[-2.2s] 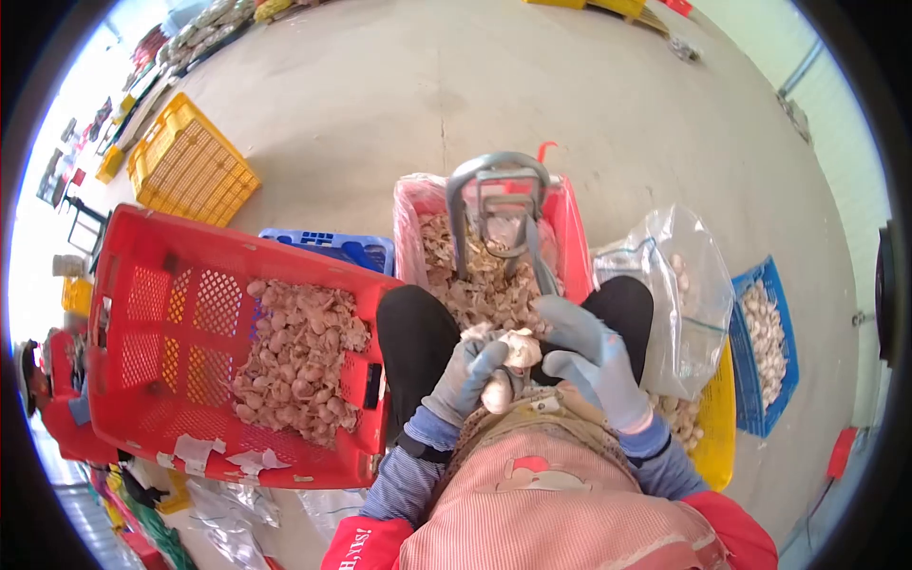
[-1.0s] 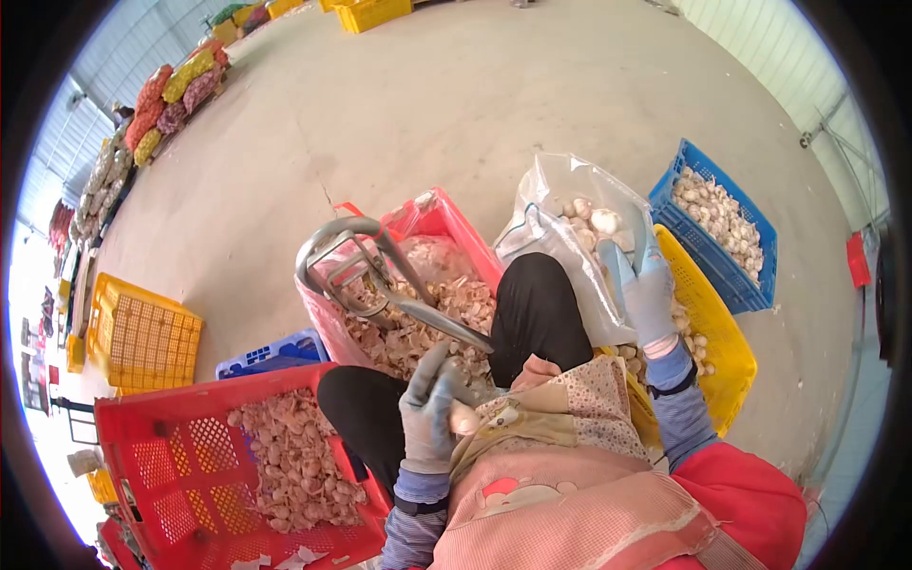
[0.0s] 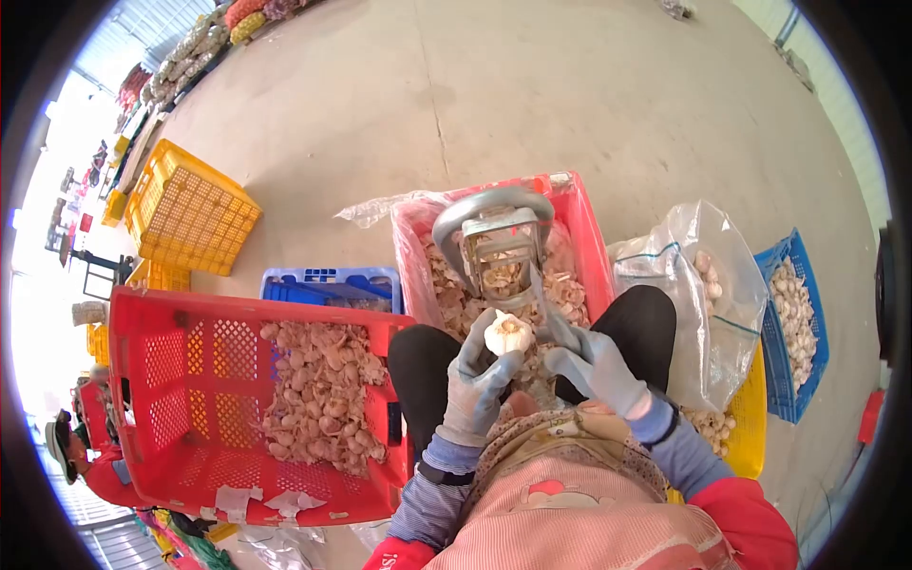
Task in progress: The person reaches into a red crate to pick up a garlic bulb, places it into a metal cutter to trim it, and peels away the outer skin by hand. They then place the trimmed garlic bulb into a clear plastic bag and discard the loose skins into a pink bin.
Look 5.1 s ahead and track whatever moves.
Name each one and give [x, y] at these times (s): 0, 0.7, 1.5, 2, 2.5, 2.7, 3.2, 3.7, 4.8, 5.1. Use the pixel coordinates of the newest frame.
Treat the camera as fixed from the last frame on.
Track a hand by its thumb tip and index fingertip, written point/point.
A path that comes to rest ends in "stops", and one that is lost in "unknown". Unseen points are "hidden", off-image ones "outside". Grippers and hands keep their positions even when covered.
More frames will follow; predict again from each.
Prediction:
garlic bulb: [507, 335] [512, 321] [575, 390] [597, 418] hidden hidden hidden hidden hidden hidden
garlic bulb: [269, 332] [269, 332] [269, 332] [269, 332] [269, 332] [269, 332] [269, 332] [281, 329] [512, 415] [515, 370]
garlic bulb: hidden hidden hidden hidden hidden hidden [265, 367] hidden [509, 451] [516, 416]
left hand: [515, 357]/[498, 316] [498, 336]/[512, 304] [506, 424]/[501, 408] [537, 435]/[531, 387] [295, 374]/[289, 369] [298, 362]/[287, 349] [258, 370]/[257, 361] [295, 327]/[279, 328] [499, 422]/[508, 375] [512, 390]/[502, 339]
right hand: [551, 356]/[550, 333] [557, 346]/[559, 326] [607, 369]/[562, 396] [616, 412]/[595, 429] [686, 459]/[694, 451] [677, 455]/[683, 450] [659, 457]/[666, 451] [654, 462]/[661, 455] [571, 361]/[577, 340] [559, 369]/[556, 352]

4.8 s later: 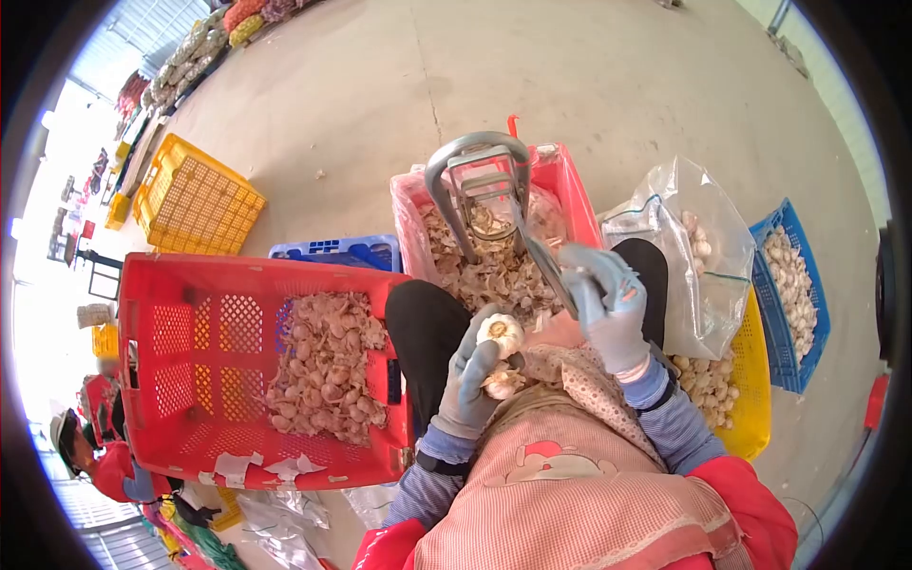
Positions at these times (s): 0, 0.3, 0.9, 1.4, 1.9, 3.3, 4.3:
garlic bulb: [500, 335] [501, 291] [495, 249] [511, 295] [542, 327] [488, 329] hidden
garlic bulb: [502, 382] [507, 346] hidden hidden [521, 377] [490, 387] [506, 338]
left hand: [489, 345]/[498, 309] [500, 315]/[491, 275] [515, 270]/[493, 251] [508, 298]/[512, 293] [534, 339]/[528, 318] [465, 343]/[482, 323] [493, 338]/[514, 324]
right hand: [554, 281]/[558, 262] [546, 300]/[543, 289] [552, 302]/[551, 300] [530, 325]/[536, 272] [555, 325]/[538, 318] [520, 353]/[511, 338] [506, 303]/[512, 306]

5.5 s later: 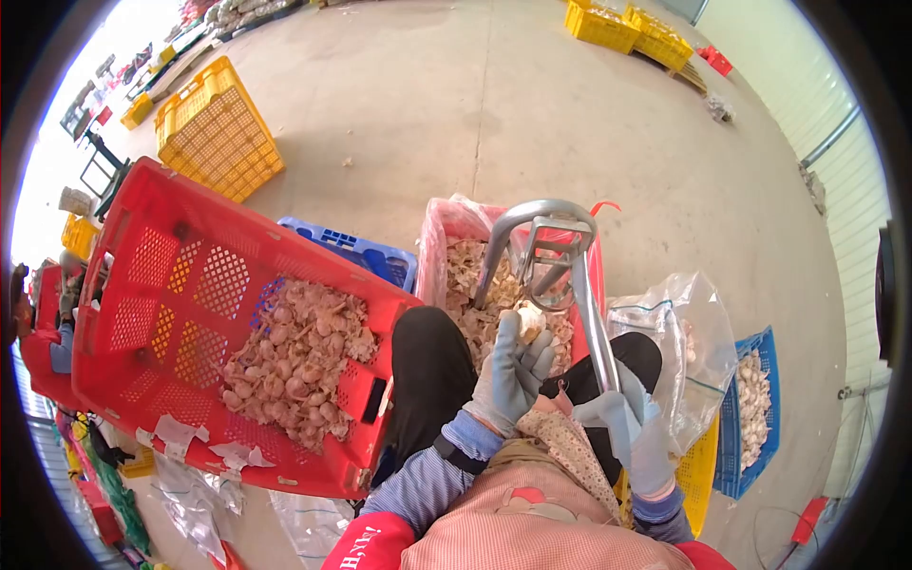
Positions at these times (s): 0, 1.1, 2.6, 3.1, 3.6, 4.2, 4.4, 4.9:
garlic bulb: [529, 321] [520, 362] [539, 323] [538, 317] [568, 392] [567, 427] [582, 429] [568, 427]
left hand: [507, 320]/[522, 319] [514, 353]/[526, 340] [550, 337]/[534, 308] [549, 334]/[533, 307] [558, 410]/[553, 383] [557, 412]/[555, 410] [541, 407]/[539, 405] [559, 415]/[562, 408]
right hand: [607, 394]/[601, 365] [562, 386]/[583, 348] [575, 382]/[572, 371] [560, 360]/[571, 341] [573, 392]/[556, 379] [595, 401]/[554, 430] [606, 408]/[565, 430] [552, 446]/[568, 406]

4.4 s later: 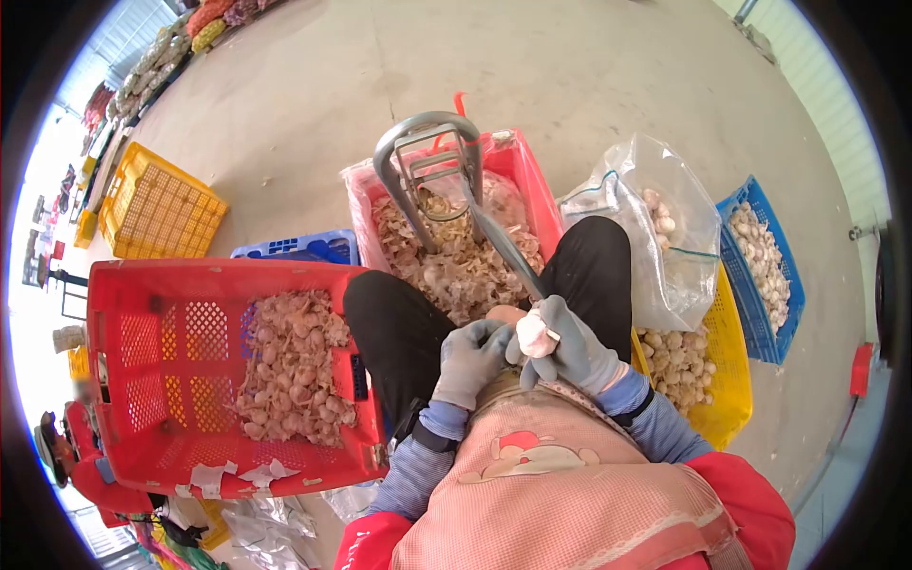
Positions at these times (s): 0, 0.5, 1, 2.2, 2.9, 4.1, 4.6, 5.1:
garlic bulb: hidden hidden hidden hidden [378, 267] [447, 239] [492, 316] [456, 294]
left hand: [504, 327]/[506, 325] [512, 328]/[519, 320] [503, 317]/[507, 320] [266, 366]/[255, 366] [386, 289]/[359, 248] [456, 251]/[452, 233] [461, 309]/[467, 301] [462, 303]/[452, 275]
right hand: [550, 303]/[521, 342] [516, 364]/[520, 316] [532, 353]/[536, 309] [497, 254]/[498, 240] [503, 276]/[497, 265] [500, 267]/[508, 243] [512, 286]/[484, 299] [505, 261]/[514, 228]

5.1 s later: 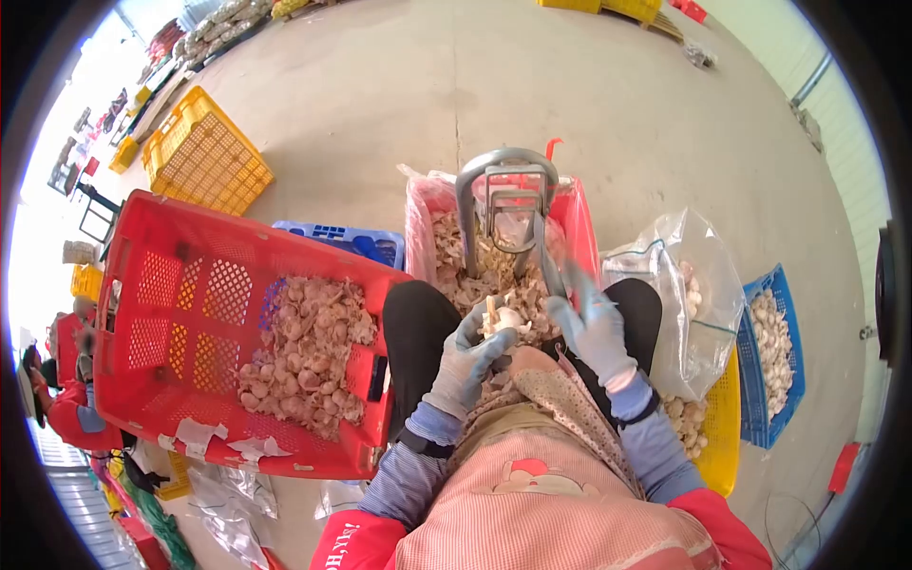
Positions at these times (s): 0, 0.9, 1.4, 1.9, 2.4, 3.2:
garlic bulb: [503, 322] [536, 336] [557, 363] hidden hidden hidden
left hand: [509, 332]/[501, 304] [512, 326]/[518, 323] [526, 344]/[518, 314] [301, 333]/[299, 327] [275, 368]/[258, 361] [373, 310]/[417, 302]
right hand: [557, 303]/[570, 274] [530, 367]/[545, 318] [582, 349]/[540, 340] [714, 290]/[718, 272] [612, 274]/[615, 257] [469, 359]/[476, 297]

